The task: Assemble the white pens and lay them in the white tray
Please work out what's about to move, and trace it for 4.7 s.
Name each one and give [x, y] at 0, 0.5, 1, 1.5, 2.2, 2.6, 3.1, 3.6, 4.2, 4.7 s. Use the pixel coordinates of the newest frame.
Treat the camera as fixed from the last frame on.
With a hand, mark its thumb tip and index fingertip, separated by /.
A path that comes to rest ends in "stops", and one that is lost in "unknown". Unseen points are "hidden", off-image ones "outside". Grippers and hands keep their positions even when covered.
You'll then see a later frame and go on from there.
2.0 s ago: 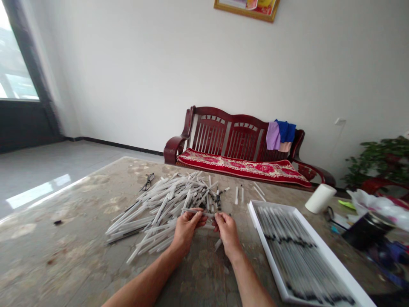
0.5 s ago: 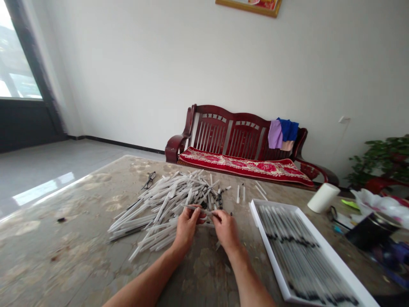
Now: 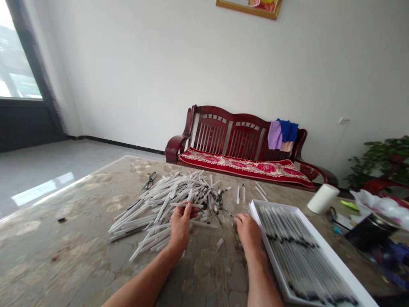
white pen: [190, 205] [193, 208] [192, 207] [192, 208] [192, 205] [194, 208] [199, 209] [201, 209] stops
thin pen refill: hidden hidden [221, 217] [217, 208] [216, 212] [217, 211] [214, 211] hidden hidden hidden
left hand: [192, 202]/[191, 203] [197, 204]/[196, 207] [197, 203]/[195, 208] [197, 205]/[196, 208] [191, 206]/[191, 204] [196, 208]/[197, 208] [198, 207]/[198, 207] [199, 207]/[198, 208] [200, 207]/[199, 208] [203, 206]/[200, 208]
right hand: [238, 218]/[235, 219] [222, 218]/[218, 217] [229, 223]/[224, 222] [223, 206]/[224, 208] [226, 214]/[222, 212] [222, 214]/[219, 213] [216, 212]/[215, 208] [218, 210]/[217, 209] [215, 212]/[215, 211] [216, 213]/[215, 212]

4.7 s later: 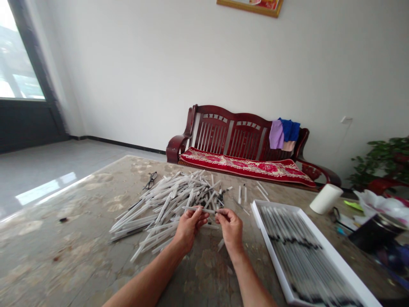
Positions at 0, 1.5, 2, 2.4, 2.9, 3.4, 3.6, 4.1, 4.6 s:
white pen: [204, 211] [206, 214] [207, 215] [207, 215] [206, 215] [202, 212] [199, 211] [208, 212] [213, 218]
translucent pen cap: [221, 243] [221, 243] [221, 243] [221, 243] [221, 243] [221, 243] [221, 242] [234, 211] [231, 210]
left hand: [204, 206]/[201, 208] [206, 211]/[204, 212] [207, 212]/[205, 213] [207, 212]/[205, 214] [208, 212]/[205, 214] [203, 208]/[202, 212] [201, 206]/[200, 210] [209, 216]/[212, 216] [211, 221]/[216, 220]
right hand: [217, 213]/[216, 212] [218, 214]/[216, 222] [218, 215]/[218, 223] [218, 215]/[217, 224] [219, 213]/[217, 226] [218, 216]/[216, 227] [223, 243]/[220, 236] [230, 211]/[229, 210] [231, 211]/[228, 210]

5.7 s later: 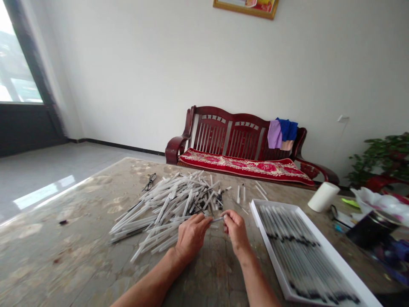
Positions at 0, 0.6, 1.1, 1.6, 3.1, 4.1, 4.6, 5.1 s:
white pen: [211, 221] [217, 223] [233, 241] [279, 215] hidden hidden hidden hidden
translucent pen cap: [222, 218] [223, 223] [246, 238] [280, 203] hidden hidden hidden hidden
black pen refill: hidden hidden hidden hidden [215, 212] [224, 215] [219, 218] [220, 218]
left hand: [209, 223]/[213, 223] [212, 226]/[215, 224] [228, 245]/[230, 249] [217, 236]/[217, 246] [196, 208]/[200, 215] [197, 206]/[199, 207] [190, 203]/[193, 204] [192, 204]/[194, 205]
right hand: [224, 216]/[221, 218] [223, 225]/[219, 223] [240, 240]/[237, 236] [273, 202]/[273, 209] [211, 213]/[209, 217] [225, 216]/[222, 215] [222, 220]/[218, 220] [224, 220]/[220, 219]

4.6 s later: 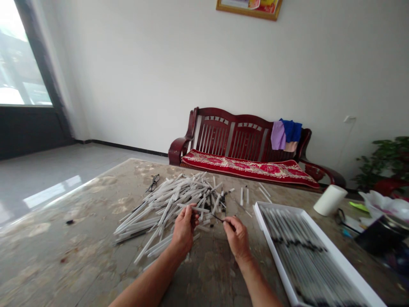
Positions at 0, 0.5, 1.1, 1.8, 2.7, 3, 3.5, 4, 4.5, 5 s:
white pen: [194, 208] [196, 209] [204, 215] [198, 212] [201, 211] [201, 212] [202, 213] stops
left hand: [193, 205]/[196, 206] [195, 205]/[197, 207] [213, 216]/[212, 217] [204, 209]/[202, 212] [207, 211]/[206, 212] [208, 212]/[206, 213] [208, 213]/[207, 214] [209, 213]/[208, 214] [211, 214]/[209, 216] [211, 214]/[211, 218]
right hand: [225, 222]/[221, 222] [227, 222]/[223, 222] [225, 220]/[221, 211] [214, 225]/[209, 225] [221, 214]/[220, 213] [221, 214]/[220, 213] [222, 215]/[218, 218] [220, 216]/[218, 220] [222, 215]/[220, 226] [228, 214]/[222, 226]

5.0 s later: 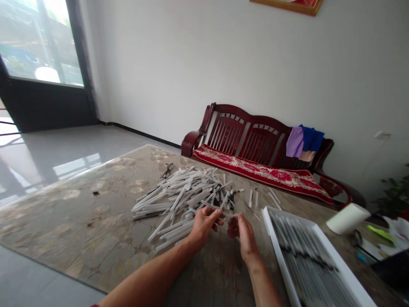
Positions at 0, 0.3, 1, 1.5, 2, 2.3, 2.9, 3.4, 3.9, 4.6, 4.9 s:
white pen: [216, 210] [214, 210] [213, 211] [214, 213] [214, 215] [205, 229] [204, 225] [203, 223] [202, 221] [203, 222] [204, 225]
translucent pen cap: hidden hidden hidden hidden hidden hidden [228, 215] [229, 212] [230, 226] [225, 230] [222, 231]
left hand: [223, 210]/[221, 213] [225, 211]/[222, 216] [223, 215]/[218, 223] [219, 219]/[222, 220] [216, 209]/[214, 217] [205, 222]/[203, 229] [201, 217]/[200, 225] [200, 217]/[199, 223] [200, 215]/[199, 223] [200, 216]/[198, 222] [202, 219]/[201, 225]
right hand: [239, 213]/[231, 223] [234, 214]/[233, 227] [230, 214]/[230, 230] [234, 218]/[230, 233] unknown

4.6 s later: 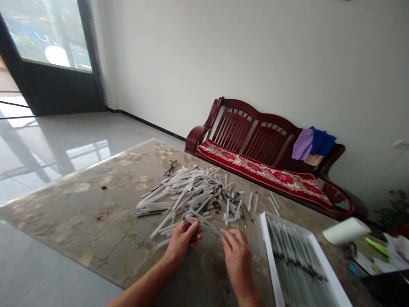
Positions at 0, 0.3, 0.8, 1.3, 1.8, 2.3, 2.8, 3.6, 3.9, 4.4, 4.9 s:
white pen: [201, 226] [203, 228] [203, 231] [216, 238] [286, 231] hidden hidden hidden hidden hidden hidden
white pen barrel: hidden hidden hidden hidden hidden hidden hidden [201, 230] [201, 231] [190, 220] [193, 222]
translucent pen cap: [222, 235] [220, 235] [217, 238] [233, 243] [284, 219] hidden hidden hidden hidden hidden hidden
black pen refill: hidden hidden hidden hidden hidden hidden hidden hidden [207, 208] [222, 222] [220, 233]
left hand: [200, 221]/[198, 224] [201, 223]/[200, 227] [203, 227]/[200, 228] [211, 240]/[210, 232] [215, 244]/[215, 242] [212, 254]/[217, 254] [205, 243]/[210, 243] [204, 230]/[203, 233] [204, 230]/[203, 232] [194, 217]/[194, 219] [197, 220]/[197, 221]
right hand: [225, 237]/[219, 230] [223, 238]/[216, 231] [216, 241]/[214, 239] [230, 239]/[226, 235] [281, 221]/[281, 227] [267, 222]/[266, 220] [216, 229]/[214, 228] [209, 208]/[204, 208] [211, 207]/[208, 210] [222, 221]/[218, 222] [221, 232]/[216, 233]

